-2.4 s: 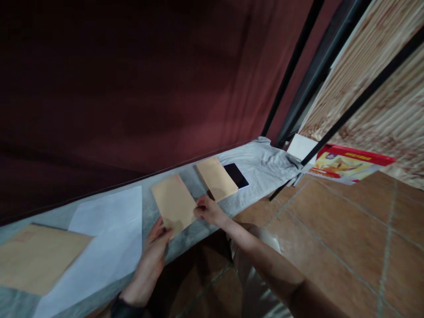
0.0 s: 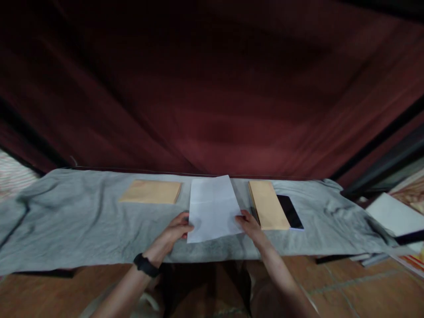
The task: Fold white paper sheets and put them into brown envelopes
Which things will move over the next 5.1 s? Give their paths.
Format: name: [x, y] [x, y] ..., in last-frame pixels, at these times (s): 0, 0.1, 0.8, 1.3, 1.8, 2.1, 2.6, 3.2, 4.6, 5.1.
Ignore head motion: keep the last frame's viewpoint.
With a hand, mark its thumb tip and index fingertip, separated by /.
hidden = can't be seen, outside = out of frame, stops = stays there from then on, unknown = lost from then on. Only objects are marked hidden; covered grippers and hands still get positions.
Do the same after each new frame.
left hand: [194, 228]/[194, 218] [194, 230]/[195, 220] [226, 202]/[224, 193] [202, 238]/[207, 216] [201, 248]/[214, 230] [198, 228]/[203, 221] [197, 242]/[202, 232] [201, 222]/[200, 220] [199, 202]/[194, 205] [200, 202]/[195, 205]
right hand: [236, 219]/[236, 215] [240, 215]/[240, 206] [220, 220]/[220, 209] [240, 224]/[231, 213] [246, 252]/[232, 229] [244, 255]/[231, 231] [240, 240]/[233, 239] [239, 224]/[240, 231] [238, 207]/[242, 207] [221, 211]/[223, 199]

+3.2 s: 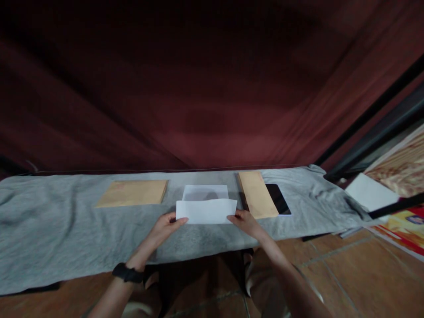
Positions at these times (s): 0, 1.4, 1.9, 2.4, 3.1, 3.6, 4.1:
white paper sheet: [206, 208] [205, 200] [205, 199] [205, 200] [207, 200] [207, 199] [205, 191]
left hand: [188, 220]/[188, 218] [186, 199]/[182, 202] [187, 199]/[183, 202] [196, 199]/[194, 191] [197, 203]/[188, 193] [196, 203]/[187, 194] [164, 185]/[165, 177]
right hand: [229, 217]/[230, 224] [228, 200]/[232, 199] [210, 205]/[212, 194] [209, 207]/[212, 195] [221, 204]/[228, 193] [224, 199]/[224, 199] [215, 215]/[207, 215]

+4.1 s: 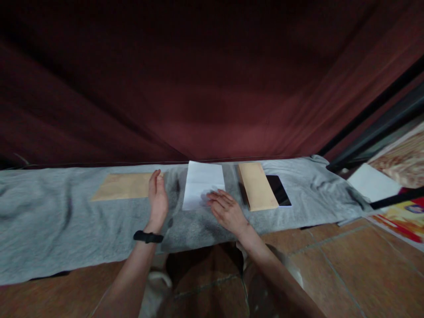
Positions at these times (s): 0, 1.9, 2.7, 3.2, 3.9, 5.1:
white paper sheet: [203, 185] [209, 189] [206, 207] [208, 207] [209, 207] [210, 203]
left hand: [160, 178]/[161, 170] [185, 192]/[191, 195] [192, 215]/[189, 205] [210, 204]/[211, 194] [202, 204]/[197, 190] [204, 227]/[205, 228]
right hand: [214, 209]/[205, 209] [221, 191]/[222, 197] [202, 211]/[201, 196] [201, 214]/[200, 199] [220, 208]/[225, 193] [227, 224]/[219, 216]

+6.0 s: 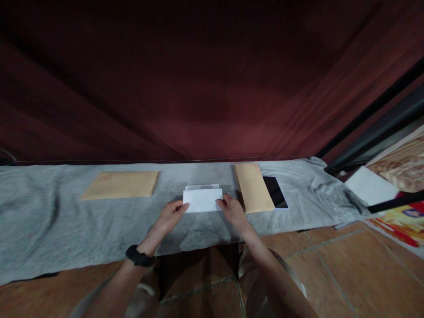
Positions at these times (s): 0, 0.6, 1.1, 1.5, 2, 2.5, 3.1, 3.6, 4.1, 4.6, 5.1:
white paper sheet: [203, 199] [203, 197] [203, 197] [202, 197] [201, 197] [201, 195] [205, 197] [201, 195] [203, 198] [204, 197] [204, 183]
left hand: [189, 205]/[187, 212] [188, 200]/[186, 205] [187, 199]/[185, 203] [188, 197]/[185, 201] [188, 197]/[185, 200] [197, 198]/[195, 190] [199, 200]/[192, 188] [194, 201]/[190, 188] [192, 201]/[188, 188] [192, 200]/[187, 188] [202, 192]/[204, 186]
right hand: [219, 202]/[220, 202] [218, 198]/[222, 194] [218, 197]/[223, 193] [218, 195]/[222, 192] [203, 201]/[204, 190] [204, 203]/[205, 190] [214, 200]/[216, 188] [202, 202]/[203, 189] [213, 199]/[218, 188] [218, 197]/[218, 196] [199, 205]/[199, 201]

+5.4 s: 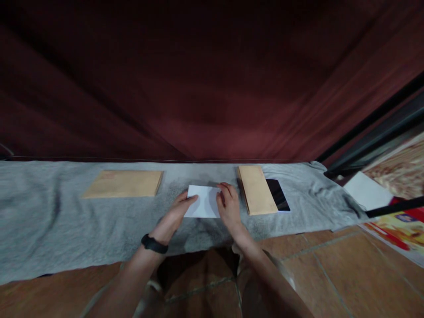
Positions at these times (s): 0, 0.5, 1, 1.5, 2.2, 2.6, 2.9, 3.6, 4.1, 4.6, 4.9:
left hand: [200, 197]/[200, 195] [190, 199]/[191, 192] [204, 206]/[203, 192] [199, 208]/[192, 194] [194, 208]/[188, 194] [188, 208]/[186, 195] [199, 210]/[198, 194] [193, 212]/[191, 197] [188, 212]/[187, 197] [193, 221]/[198, 206] [191, 212]/[199, 206]
right hand: [220, 195]/[215, 187] [200, 209]/[198, 197] [204, 212]/[202, 198] [212, 209]/[213, 196] [201, 215]/[200, 201] [210, 213]/[211, 198] [213, 212]/[214, 198] [221, 211]/[221, 197] [207, 220]/[208, 204] [214, 220]/[212, 204] [217, 216]/[209, 205]

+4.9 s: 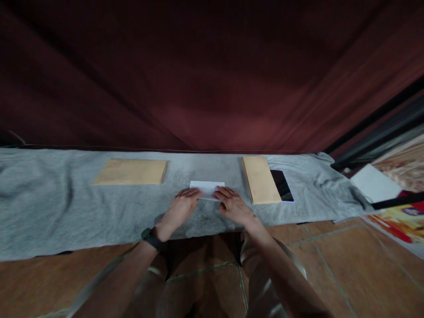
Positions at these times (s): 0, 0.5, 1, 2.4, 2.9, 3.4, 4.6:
brown envelope: [131, 171] [131, 171] [131, 171] [131, 171] [131, 172] [134, 170] [174, 189]
white paper sheet: [207, 191] [209, 194] [207, 191] [211, 186] [213, 191] [215, 190] [218, 189]
left hand: [195, 200]/[203, 195] [197, 186]/[196, 191] [193, 186]/[191, 190] [186, 184]/[186, 185] [154, 187]/[155, 160] [147, 187]/[155, 161] [192, 199]/[192, 167]
right hand: [220, 205]/[213, 194] [223, 186]/[221, 190] [221, 193]/[220, 195] [224, 188]/[222, 188] [224, 191]/[225, 193] [228, 190]/[227, 191] [233, 184]/[231, 176]

